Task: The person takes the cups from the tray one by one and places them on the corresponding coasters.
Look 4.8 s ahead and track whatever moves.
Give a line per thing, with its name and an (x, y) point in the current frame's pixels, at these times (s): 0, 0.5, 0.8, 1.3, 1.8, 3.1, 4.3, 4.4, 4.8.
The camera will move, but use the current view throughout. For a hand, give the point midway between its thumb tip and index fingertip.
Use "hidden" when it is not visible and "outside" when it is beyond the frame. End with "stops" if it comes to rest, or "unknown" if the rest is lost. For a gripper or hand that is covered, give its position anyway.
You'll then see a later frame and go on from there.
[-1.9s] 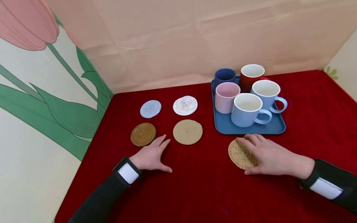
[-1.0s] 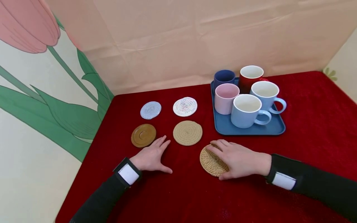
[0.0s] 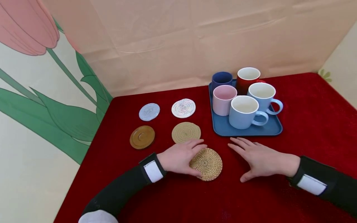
woven rattan coaster: (206, 164) (207, 165) (206, 166) (195, 168) (181, 168) (149, 167) (136, 168) stops
left hand: (214, 160) (222, 168) (221, 168) (210, 170) (197, 170) (164, 167) (153, 168) stops

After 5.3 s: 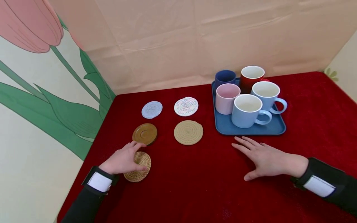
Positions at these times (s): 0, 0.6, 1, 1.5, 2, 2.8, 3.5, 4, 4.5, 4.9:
light blue mug: (247, 111) (247, 111) (247, 111) (247, 111) (247, 112) (235, 117) (234, 117) (231, 117) (231, 117) (225, 115)
left hand: (157, 157) (181, 135) (196, 130) (197, 131) (198, 131) (201, 133) (230, 121) (232, 126) (231, 126) (224, 124)
right hand: (246, 160) (245, 147) (252, 129) (275, 113) (276, 119) (238, 135) (258, 114) (247, 113) (247, 114) (247, 119)

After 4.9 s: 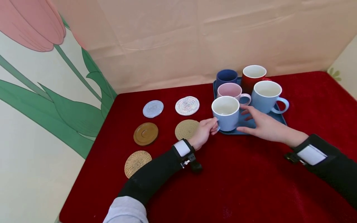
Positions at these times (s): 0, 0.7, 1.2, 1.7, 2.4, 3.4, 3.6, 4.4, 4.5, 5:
light blue mug: (226, 114) (178, 105) (157, 99) (147, 97) (148, 98) stops
left hand: (224, 124) (180, 114) (161, 109) (153, 104) (154, 105) (154, 107) (154, 107) (152, 107) (153, 105) (185, 112)
right hand: (248, 118) (249, 135) (250, 135) (250, 136) (250, 135) (249, 136) (249, 135) (249, 135) (250, 135) (257, 106)

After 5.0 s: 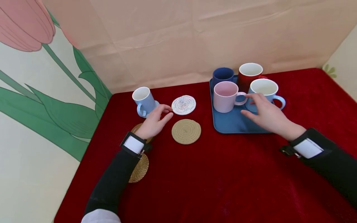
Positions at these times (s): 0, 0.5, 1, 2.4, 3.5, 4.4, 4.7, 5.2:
pink mug: (225, 97) (225, 97) (227, 102) (228, 113) (228, 113) (228, 113) (231, 110) (210, 98)
left hand: (181, 112) (191, 120) (194, 121) (214, 117) (234, 121) (231, 123) (230, 122) (213, 110)
right hand: (253, 105) (247, 100) (246, 109) (252, 130) (255, 133) stops

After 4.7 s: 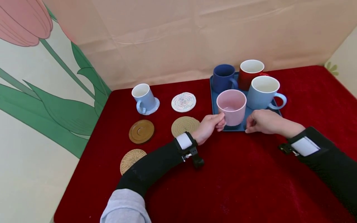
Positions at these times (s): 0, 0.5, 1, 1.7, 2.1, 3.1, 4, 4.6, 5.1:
pink mug: (231, 108) (210, 95) (192, 93) (180, 92) stops
left hand: (231, 120) (214, 108) (199, 102) (190, 99) (190, 99) (193, 100) (186, 118) (190, 120) (189, 119)
right hand: (255, 132) (256, 132) (256, 132) (256, 132) (256, 132) (256, 132) (253, 129) (240, 84) (239, 85)

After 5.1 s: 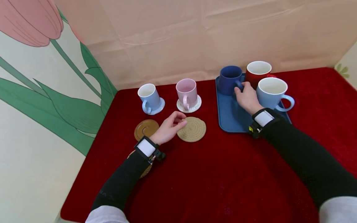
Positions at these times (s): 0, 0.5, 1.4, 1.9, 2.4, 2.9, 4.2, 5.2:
dark blue mug: (230, 81) (234, 84) (236, 99) (235, 105) (235, 105) (236, 105) (236, 105) (212, 105)
left hand: (195, 119) (196, 121) (198, 121) (203, 121) (225, 112) (240, 111) (244, 116) (216, 118)
right hand: (247, 86) (244, 94) (241, 113) (238, 119) (254, 131) (257, 133) stops

